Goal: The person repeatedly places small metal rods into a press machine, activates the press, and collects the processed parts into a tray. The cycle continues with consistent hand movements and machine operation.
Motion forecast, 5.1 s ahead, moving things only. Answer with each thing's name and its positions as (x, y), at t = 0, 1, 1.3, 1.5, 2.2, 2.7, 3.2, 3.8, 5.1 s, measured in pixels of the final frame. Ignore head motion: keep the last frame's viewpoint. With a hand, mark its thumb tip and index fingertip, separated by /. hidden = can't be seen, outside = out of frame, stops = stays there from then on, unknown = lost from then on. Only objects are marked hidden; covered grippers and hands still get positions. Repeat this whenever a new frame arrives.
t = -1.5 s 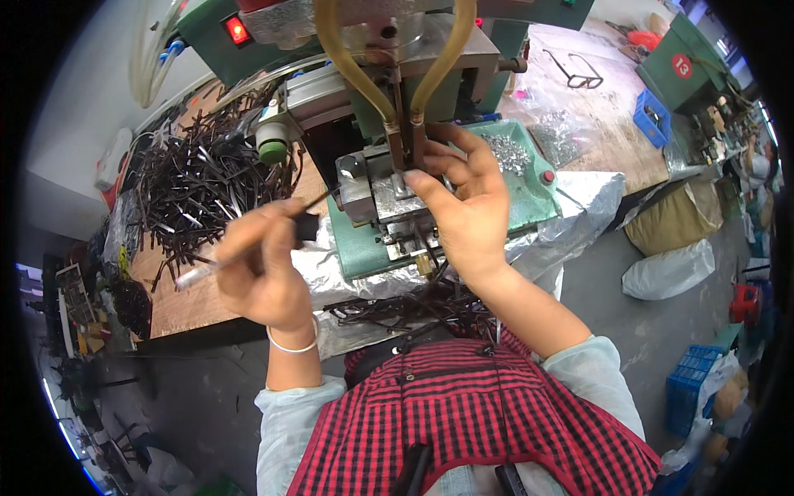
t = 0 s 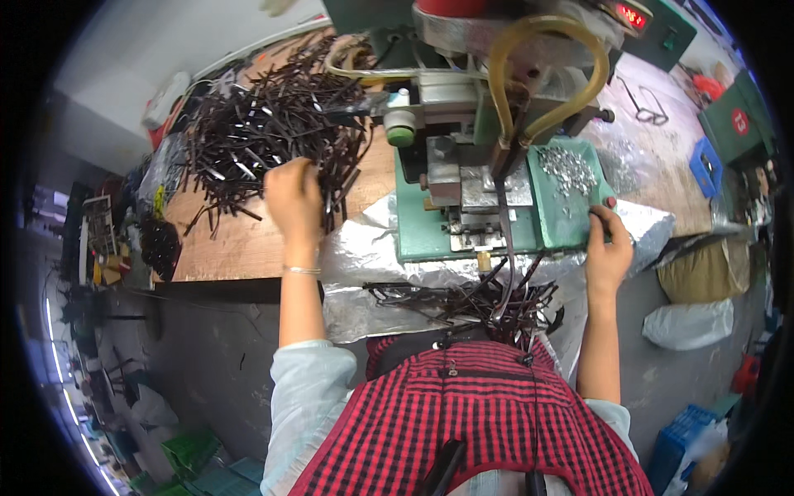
dark eyeglass temple arm: (509, 248) (493, 253) hidden hidden hidden hidden hidden hidden hidden
dark eyeglass temple arm: hidden (337, 188) (504, 248) (509, 249) (505, 248) (505, 248) (505, 248) hidden hidden
dark eyeglass temple arm: hidden hidden hidden hidden hidden hidden (333, 144) (434, 218) (457, 249)
left hand: (309, 171)/(306, 164) (357, 178)/(355, 173) (506, 257)/(503, 250) (513, 241)/(514, 240) (335, 187)/(332, 186) (381, 129)/(377, 122) (338, 140)/(342, 146) (467, 238)/(460, 229) (349, 180)/(340, 177)
right hand: (597, 216)/(599, 206) (507, 177)/(534, 141) (534, 200)/(548, 138) (605, 184)/(620, 159) (575, 204)/(578, 198) (574, 202)/(574, 193) (555, 184)/(554, 168) (505, 203)/(530, 148) (556, 201)/(559, 191)

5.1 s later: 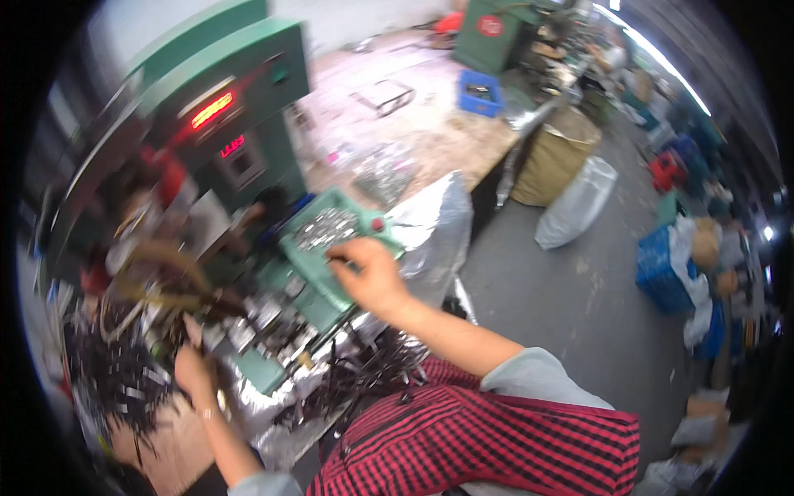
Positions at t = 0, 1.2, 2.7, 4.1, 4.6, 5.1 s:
dark eyeglass temple arm: (288, 362) (305, 348) hidden hidden hidden hidden
dark eyeglass temple arm: hidden (193, 395) (276, 375) hidden hidden hidden
dark eyeglass temple arm: hidden hidden hidden (244, 372) (284, 353) (285, 360)
left hand: (202, 353)/(195, 355) (198, 374)/(185, 378) (192, 356)/(185, 357) (265, 361)/(254, 362) (298, 338)/(288, 338) (173, 373)/(163, 368)
right hand: (331, 264)/(328, 255) (254, 308)/(249, 257) (308, 270)/(307, 263) (319, 274)/(302, 248) (355, 259)/(355, 250) (356, 258)/(350, 249)

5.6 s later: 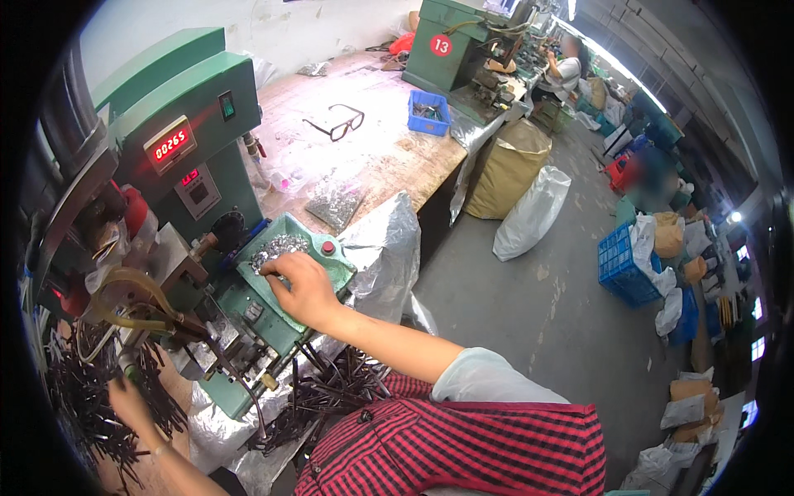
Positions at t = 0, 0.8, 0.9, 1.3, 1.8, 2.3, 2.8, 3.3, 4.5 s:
dark eyeglass temple arm: (251, 392) (251, 392) (239, 376) hidden hidden hidden hidden hidden hidden
dark eyeglass temple arm: hidden (147, 394) (146, 415) (240, 372) (244, 375) (247, 376) (247, 376) (247, 376) hidden
dark eyeglass temple arm: hidden hidden hidden hidden hidden hidden (159, 410) (153, 392) (251, 395)
left hand: (121, 375)/(109, 368) (150, 389)/(151, 388) (152, 395)/(146, 394) (254, 360)/(245, 367) (257, 384)/(241, 380) (158, 380)/(153, 381) (153, 401)/(158, 409) (155, 389)/(161, 391) (181, 401)/(164, 398)
right hand: (276, 279)/(272, 273) (219, 318)/(216, 283) (214, 327)/(207, 284) (273, 258)/(267, 221) (293, 285)/(296, 280) (271, 279)/(269, 271) (348, 280)/(344, 274) (220, 317)/(218, 286) (301, 293)/(301, 285)

